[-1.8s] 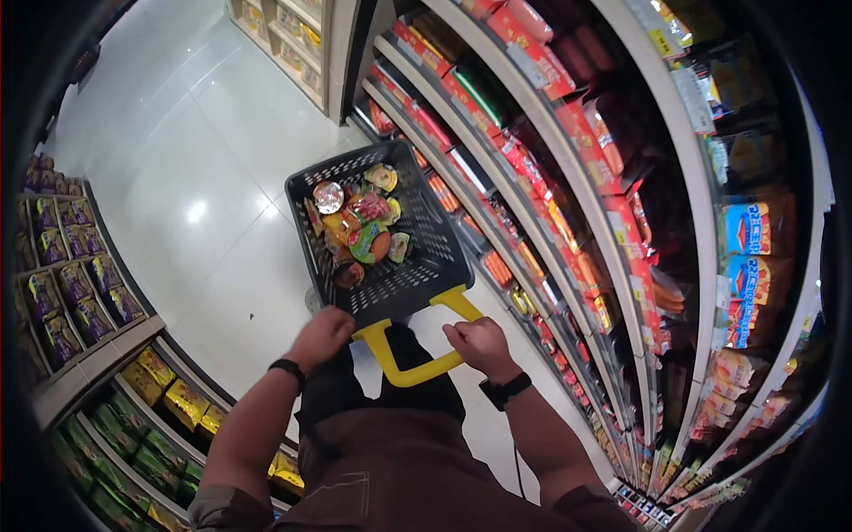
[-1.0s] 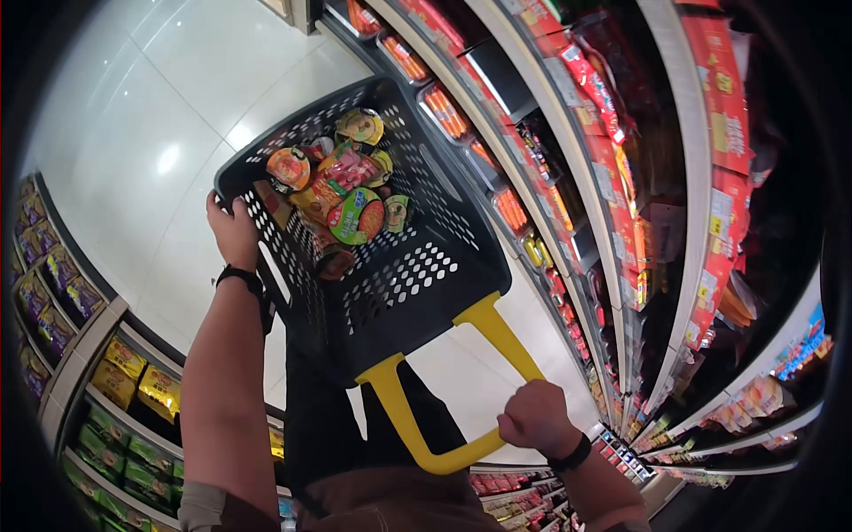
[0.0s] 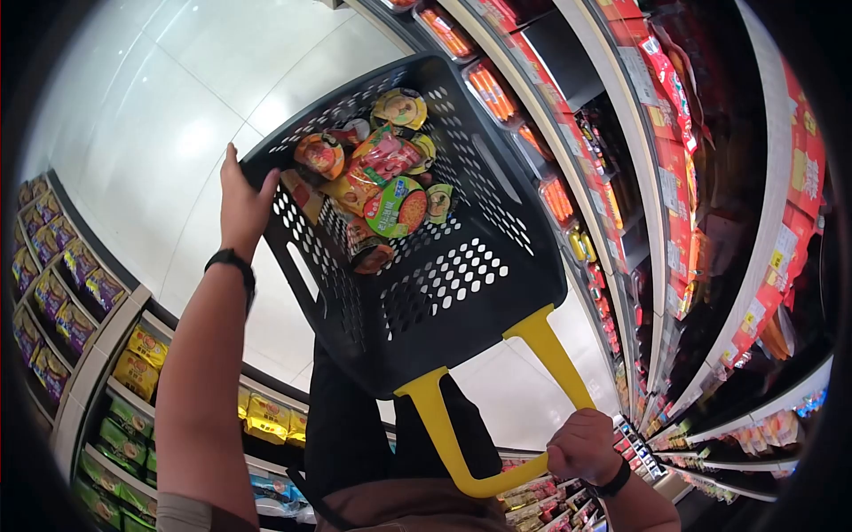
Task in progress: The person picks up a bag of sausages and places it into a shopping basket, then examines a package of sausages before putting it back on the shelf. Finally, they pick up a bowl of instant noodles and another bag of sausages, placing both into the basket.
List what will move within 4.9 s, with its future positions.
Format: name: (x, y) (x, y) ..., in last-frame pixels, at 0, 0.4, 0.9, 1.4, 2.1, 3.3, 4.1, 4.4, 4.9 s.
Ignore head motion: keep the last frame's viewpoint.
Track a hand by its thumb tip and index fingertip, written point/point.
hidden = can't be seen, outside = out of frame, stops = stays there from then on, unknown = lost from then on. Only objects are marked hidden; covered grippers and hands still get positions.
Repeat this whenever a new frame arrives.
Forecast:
black shopping basket with yellow handle: (403, 226) (398, 217) (399, 218) (388, 212) (389, 213) (399, 221) stops
orange and red sausage bag: (373, 168) (373, 168) (373, 168) (373, 168) (365, 187) (371, 228) (347, 220) (342, 222) (353, 208)
left hand: (270, 169)/(228, 145) (252, 183)/(239, 159) (250, 184)/(239, 162) (253, 189)/(244, 169) (258, 194)/(249, 175) stops
right hand: (552, 444)/(565, 450) (552, 443)/(562, 449) (540, 427)/(547, 418) (402, 171)/(412, 162) (376, 194)/(392, 180) (385, 235)/(396, 220) (351, 247)/(360, 229) (345, 247)/(354, 227) (364, 222)/(373, 215)

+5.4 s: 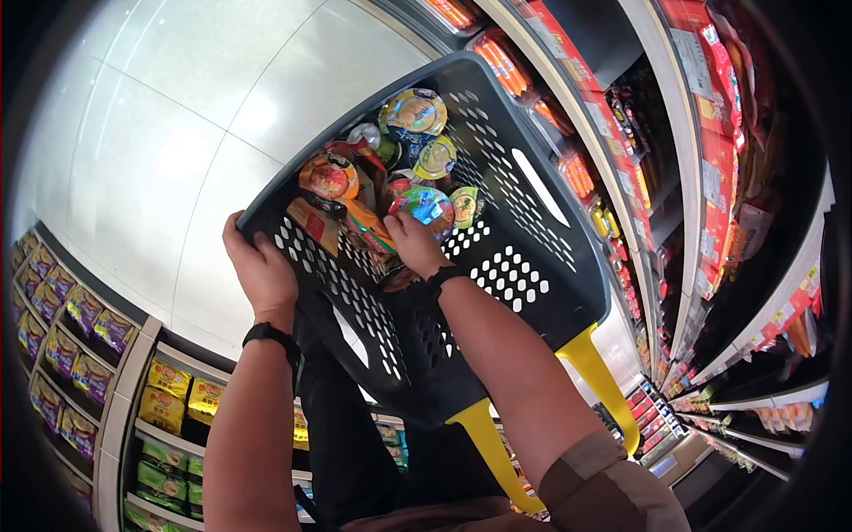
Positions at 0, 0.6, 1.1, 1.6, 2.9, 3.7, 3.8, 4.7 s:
black shopping basket with yellow handle: (426, 239) (423, 241) (421, 245) (422, 246) (440, 244) (397, 181) stops
clear sausage pack with red top: (370, 180) (370, 180) (367, 169) (367, 168) outside hidden outside outside
left hand: (257, 235)/(241, 213) (257, 236)/(243, 214) (257, 236)/(242, 214) (260, 235)/(247, 213) (245, 257)/(214, 211) outside outside outside
right hand: (388, 219)/(390, 221) (392, 196)/(389, 185) (374, 174)/(382, 166) (379, 172)/(384, 174) (581, 454)/(590, 426) unknown

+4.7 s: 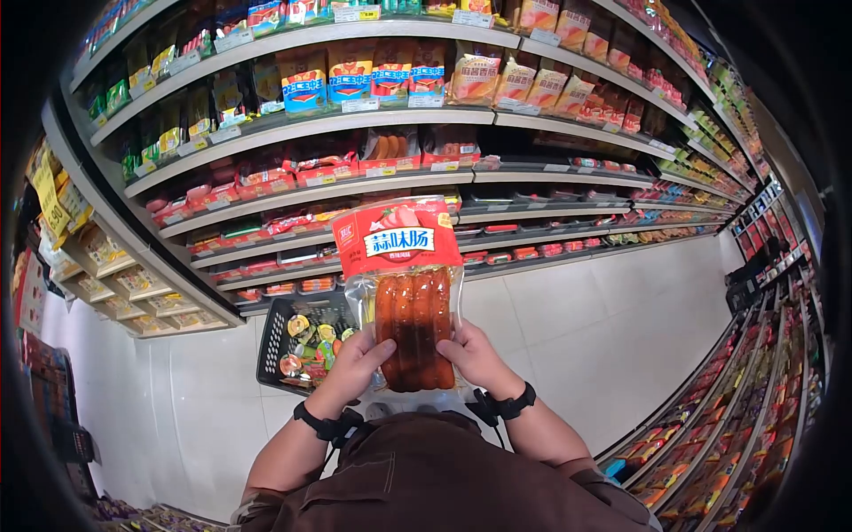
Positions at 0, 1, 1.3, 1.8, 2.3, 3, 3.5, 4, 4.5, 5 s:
black shopping basket with yellow handle: (309, 346) (309, 346) (309, 346) (309, 346) (309, 346) (309, 346) (309, 346) (312, 350) (311, 356) (313, 363)
clear sausage pack with red top: (406, 295) (365, 303) (375, 291) (323, 290) (347, 290) (501, 240) (454, 245) (489, 215) (514, 155) (504, 152)
left hand: (394, 344)/(402, 323) (348, 350)/(358, 331) (355, 329)/(347, 299) (322, 313)/(343, 306) (348, 311)/(354, 291) (469, 278)/(448, 247) (451, 276)/(451, 275) (378, 307)/(373, 303) (379, 322)/(370, 324) (381, 331)/(372, 340)
right hand: (437, 345)/(426, 323) (388, 347)/(377, 323) (397, 336)/(391, 318) (371, 355)/(373, 321) (402, 343)/(406, 303) (521, 276)/(509, 264) (487, 269)/(468, 255) (503, 229)/(494, 228) (529, 152)/(520, 152) (515, 128)/(507, 135)

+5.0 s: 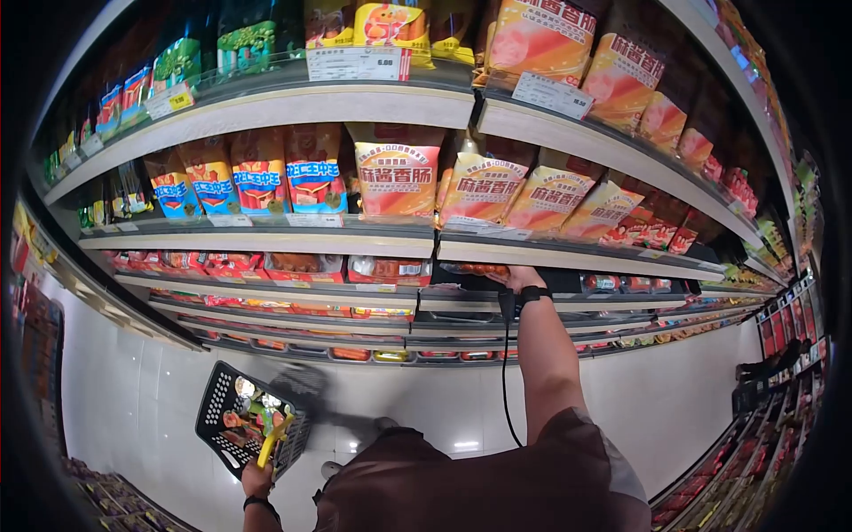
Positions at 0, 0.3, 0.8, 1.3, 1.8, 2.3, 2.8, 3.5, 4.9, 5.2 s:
black shopping basket with yellow handle: (252, 422) (259, 428) (270, 435) (274, 434) (275, 433) (276, 429) (291, 429) (306, 437) (345, 445) (348, 451)
clear sausage pack with red top: (475, 270) (465, 274) (463, 274) (460, 273) (455, 271) (463, 272) (463, 272) hidden hidden hidden
left hand: (268, 462)/(262, 465) (285, 472)/(278, 475) (306, 483)/(298, 488) (310, 488)/(301, 491) (312, 490)/(303, 491) (312, 489)/(303, 485) (312, 509)/(306, 500) outside/(305, 530) (256, 454)/(254, 455) (254, 454)/(254, 454)
right hand: (497, 238)/(486, 244) (486, 242)/(478, 247) (474, 250)/(473, 250) (475, 268)/(476, 264) (464, 266)/(468, 266) (489, 273)/(496, 267) (317, 529)/(320, 522) unknown

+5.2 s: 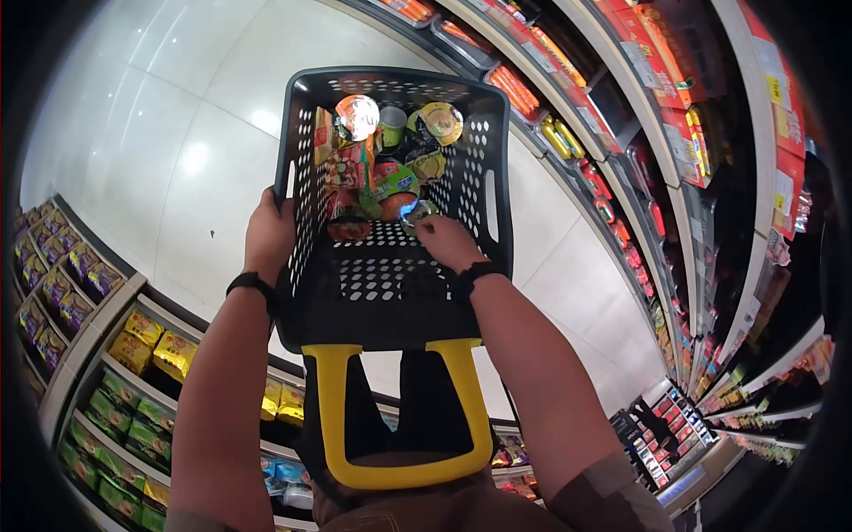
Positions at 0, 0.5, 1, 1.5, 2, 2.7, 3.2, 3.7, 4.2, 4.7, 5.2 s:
black shopping basket with yellow handle: (394, 209) (391, 198) (391, 196) (390, 196) (389, 196) (390, 198) (391, 202) (390, 197) stops
right hand: (419, 230)/(423, 228) (407, 198)/(418, 178) (401, 193)/(411, 172) (396, 194)/(413, 182) (390, 197)/(408, 187) (390, 198)/(399, 180) (413, 204)/(415, 199) (398, 214)/(408, 197) (416, 169)/(439, 151) (402, 166)/(417, 146) (363, 173)/(375, 172)

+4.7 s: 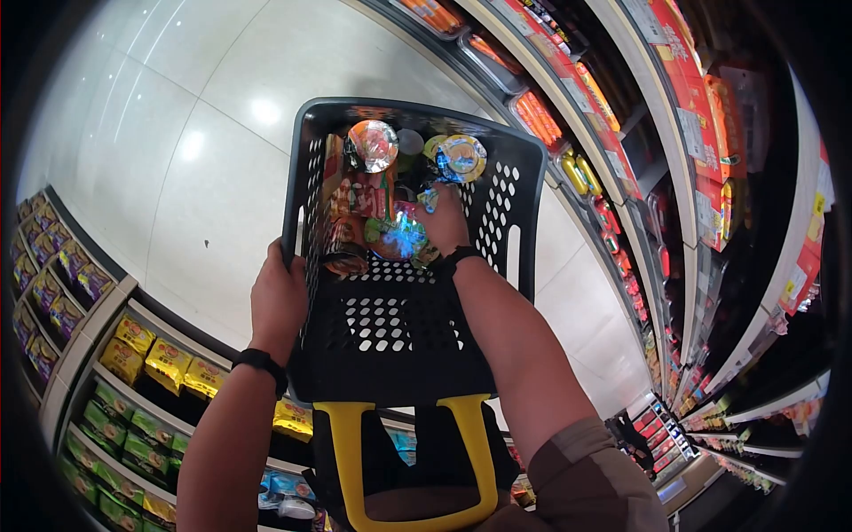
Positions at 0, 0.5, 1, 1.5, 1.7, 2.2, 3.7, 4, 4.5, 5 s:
black shopping basket with yellow handle: (411, 250) (409, 252) (408, 252) (408, 255) (409, 258) (435, 319) (488, 472) (499, 502) (524, 487) hidden
orange and red sausage bag: (367, 197) (361, 198) (359, 199) (374, 217) (380, 226) (704, 424) hidden hidden outside outside
left hand: (296, 261)/(285, 244) (296, 260)/(285, 246) (297, 260)/(287, 243) (297, 260)/(285, 242) (298, 259)/(287, 240) (300, 270)/(270, 219) (469, 495)/(452, 460) (466, 506)/(433, 503) (500, 496)/(471, 478) (583, 482)/(568, 469)
right hand: (419, 205)/(437, 183) (375, 209)/(388, 206) (371, 208)/(374, 214) (381, 236)/(379, 242) (411, 245)/(404, 254) (643, 405)/(630, 387) outside outside outside outside

